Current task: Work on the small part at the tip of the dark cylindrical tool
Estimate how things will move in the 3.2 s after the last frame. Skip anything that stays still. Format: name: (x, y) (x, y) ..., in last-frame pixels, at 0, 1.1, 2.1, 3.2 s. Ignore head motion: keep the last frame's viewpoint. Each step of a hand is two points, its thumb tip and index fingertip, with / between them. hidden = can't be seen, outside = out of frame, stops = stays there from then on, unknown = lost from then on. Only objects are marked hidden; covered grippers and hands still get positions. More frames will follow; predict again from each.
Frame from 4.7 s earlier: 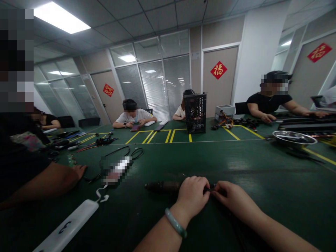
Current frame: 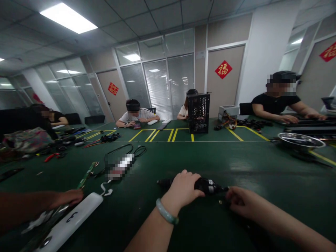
dark cylindrical electric screwdriver: (192, 185) (188, 193) stops
left hand: (206, 197)/(201, 180) (219, 203)/(221, 192) (220, 198)/(220, 194) (221, 199)/(220, 195)
right hand: (232, 208)/(227, 202) (230, 205)/(230, 208) (229, 201)/(230, 202) (229, 200)/(229, 202)

